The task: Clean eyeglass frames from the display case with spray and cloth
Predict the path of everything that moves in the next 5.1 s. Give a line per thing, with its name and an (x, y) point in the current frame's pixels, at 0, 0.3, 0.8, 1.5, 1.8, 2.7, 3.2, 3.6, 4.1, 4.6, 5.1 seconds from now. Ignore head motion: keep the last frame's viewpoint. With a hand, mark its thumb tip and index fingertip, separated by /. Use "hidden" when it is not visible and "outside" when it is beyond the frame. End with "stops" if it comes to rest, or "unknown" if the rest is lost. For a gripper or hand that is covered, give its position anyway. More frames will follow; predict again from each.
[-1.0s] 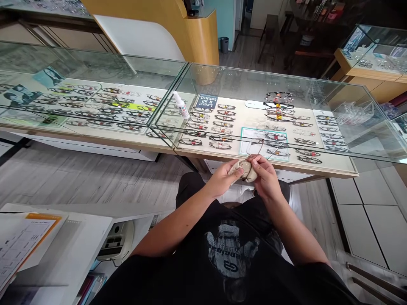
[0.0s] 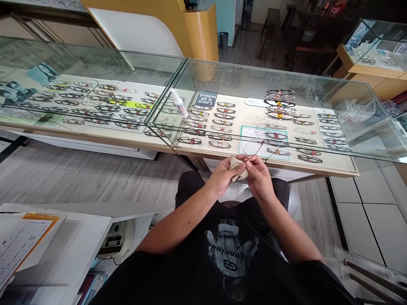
beige cleaning cloth: (238, 169) (242, 166) (243, 172) (246, 175) (244, 177) (239, 179) (244, 177) (245, 175) (228, 125) (227, 114) (220, 116)
thin metal-frame eyeglasses: (248, 161) (249, 160) (250, 164) (250, 164) (249, 167) (245, 164) (249, 163) (259, 158) (280, 159) (284, 167) (267, 174)
left hand: (247, 165)/(244, 161) (247, 170)/(247, 161) (249, 169)/(248, 164) (250, 166)/(252, 168) (251, 172)/(252, 170) (245, 167)/(243, 175) (252, 175)/(249, 170) (249, 165)/(243, 174) (223, 108)/(225, 111) (226, 109)/(219, 104) (255, 175)/(263, 148)
right hand: (247, 163)/(247, 163) (251, 159)/(251, 160) (250, 162)/(251, 163) (253, 164)/(254, 166) (250, 165)/(252, 167) (244, 167)/(245, 170) (249, 165)/(249, 168) (267, 155)/(264, 161) (295, 160)/(282, 160) (304, 181)/(286, 164) (299, 195)/(267, 174)

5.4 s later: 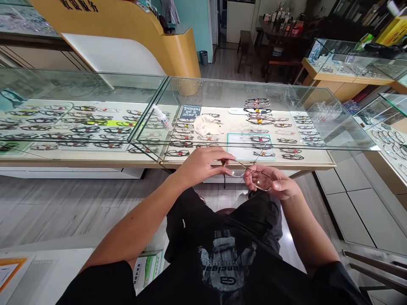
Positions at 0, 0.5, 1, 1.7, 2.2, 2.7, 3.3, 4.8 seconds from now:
thin metal-frame eyeglasses: (248, 173) (244, 168) (241, 112) hidden hidden hidden hidden (224, 163)
left hand: (236, 175)/(236, 162) (229, 174)/(226, 162) (211, 132)/(208, 99) unknown
right hand: (275, 187)/(247, 174) (264, 184)/(245, 168) (267, 135)/(279, 98) unknown

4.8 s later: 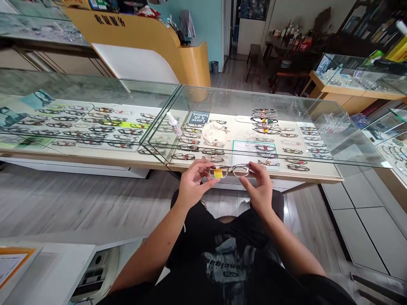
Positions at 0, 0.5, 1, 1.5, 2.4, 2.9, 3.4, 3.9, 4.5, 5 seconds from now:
thin metal-frame eyeglasses: (230, 170) (235, 168) (235, 166) (240, 179) (254, 141) (264, 140) stops
dark round-frame eyeglasses: (266, 130) (266, 130) (266, 130) (266, 130) (266, 130) (266, 130) (264, 131) (263, 130) (243, 135) (222, 165)
left hand: (219, 181)/(214, 166) (224, 180)/(219, 164) (220, 178)/(220, 166) (224, 185)/(236, 183) (232, 183)/(227, 193) (236, 207)/(229, 209) unknown
right hand: (241, 178)/(249, 164) (247, 176)/(257, 163) (246, 182)/(251, 163) (238, 189)/(237, 179) (259, 143)/(258, 142) (272, 138)/(272, 139) (273, 132)/(273, 133) (270, 129)/(269, 130) (254, 132)/(251, 133) (235, 163)/(225, 162)

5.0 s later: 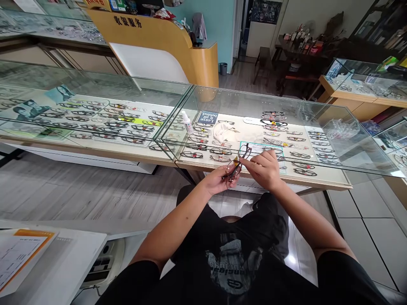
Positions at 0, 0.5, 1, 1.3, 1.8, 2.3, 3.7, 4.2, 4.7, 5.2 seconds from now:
dark round-frame eyeglasses: (237, 163) (242, 162) (246, 167) (247, 174) (254, 166) (253, 167) (267, 158) (277, 169) (267, 172) (253, 180)
small white spray bottle: (187, 123) (187, 123) (187, 123) (187, 123) (187, 123) (187, 123) (187, 123) (187, 122) (201, 151) (213, 165)
left hand: (234, 167)/(238, 172) (238, 165)/(236, 172) (232, 167)/(231, 169) (218, 161)/(221, 159) (232, 166)/(233, 167) (244, 170)/(241, 173) (200, 138)/(193, 139) (194, 125)/(190, 122) (190, 135)/(204, 157) (205, 147)/(213, 176)
right hand: (245, 162)/(236, 161) (244, 164)/(242, 168) (249, 169)/(247, 174) (249, 177)/(249, 181) (253, 170)/(252, 173) (251, 171)/(248, 172) (274, 169)/(273, 170) (275, 176)/(275, 174) (262, 178)/(262, 177) (251, 182)/(251, 183)

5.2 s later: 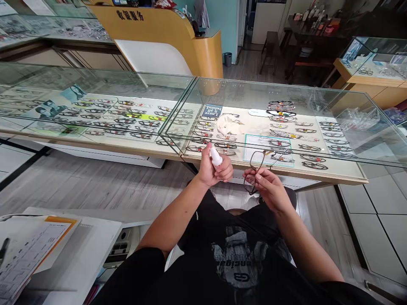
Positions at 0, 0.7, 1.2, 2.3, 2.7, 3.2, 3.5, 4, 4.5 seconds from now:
beige cleaning cloth: (228, 125) (228, 125) (228, 125) (228, 125) (228, 125) (228, 125) (227, 125) (240, 135) (251, 160)
dark round-frame eyeglasses: (255, 171) (247, 177) (253, 166) (260, 165) (260, 165) (261, 165) (268, 166) (271, 167) (260, 166)
small white spray bottle: (216, 158) (234, 171) (237, 177) (179, 112) (181, 113) stops
left hand: (207, 139)/(217, 169) (242, 161)/(231, 174) (244, 176)/(230, 188) (186, 116)/(183, 111) (189, 118)/(185, 114) (219, 119)/(218, 115) (231, 124)/(226, 120) (238, 122)/(235, 123) (249, 166)/(253, 145)
right hand: (255, 175)/(256, 176) (247, 178)/(247, 181) (256, 168)/(256, 172) (263, 168)/(264, 173) (262, 168)/(263, 173) (263, 168)/(264, 172) (272, 169)/(271, 174) (275, 169)/(274, 172) (263, 169)/(262, 171)

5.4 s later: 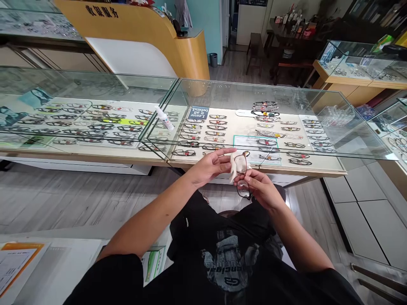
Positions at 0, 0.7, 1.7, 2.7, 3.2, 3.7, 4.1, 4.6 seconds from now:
beige cleaning cloth: (238, 165) (236, 164) (231, 165) (232, 166) (226, 163) (222, 159) (226, 169) (228, 181)
dark round-frame eyeglasses: (242, 175) (237, 177) (236, 175) (236, 175) (240, 175) (236, 179) (226, 166) (232, 167)
left hand: (234, 167)/(237, 152) (239, 161)/(239, 170) (240, 169)/(237, 163) (238, 173)/(237, 166) (223, 157)/(228, 162) (230, 174)/(230, 172) (230, 170)/(231, 169) (238, 183)/(237, 178)
right hand: (245, 177)/(245, 181) (238, 177)/(235, 179) (238, 175)/(235, 178) (240, 176)/(239, 181) (243, 174)/(244, 179) (236, 171)/(231, 179) (243, 170)/(243, 172) (234, 170)/(233, 172)

